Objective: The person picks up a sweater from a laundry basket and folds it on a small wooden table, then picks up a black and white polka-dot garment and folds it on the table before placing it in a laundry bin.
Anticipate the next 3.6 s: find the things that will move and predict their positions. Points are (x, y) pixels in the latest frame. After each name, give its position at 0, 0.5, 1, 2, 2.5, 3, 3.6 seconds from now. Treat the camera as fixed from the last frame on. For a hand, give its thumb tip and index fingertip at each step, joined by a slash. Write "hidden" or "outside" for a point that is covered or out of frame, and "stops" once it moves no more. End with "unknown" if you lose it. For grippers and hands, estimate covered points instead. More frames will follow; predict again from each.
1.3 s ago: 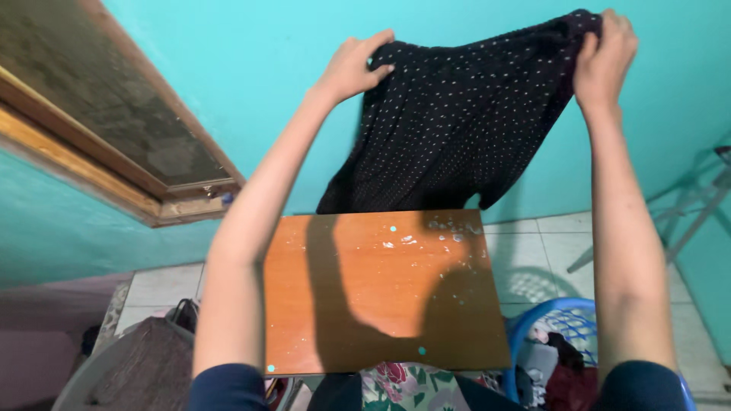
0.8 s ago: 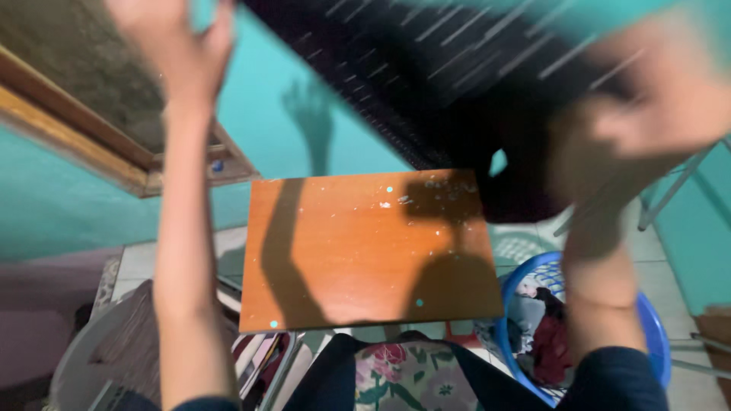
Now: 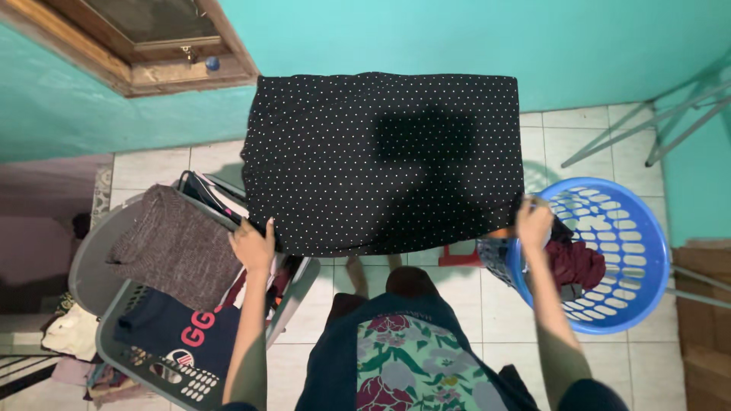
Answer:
black polka-dot garment: (383, 162) (384, 163) (395, 164) (404, 148) (388, 153) (392, 148) (390, 164)
left hand: (272, 221)/(245, 218) (267, 237)/(279, 243) (272, 235)/(273, 238) (224, 181)/(227, 180) (248, 221)/(241, 223) (253, 204)/(249, 212) (257, 217)/(231, 201)
right hand: (522, 183)/(523, 182) (536, 173)/(528, 186) (616, 188)/(603, 167) (642, 121)/(630, 117) (541, 183)/(552, 190) (595, 182)/(591, 172) (575, 210)/(575, 212)

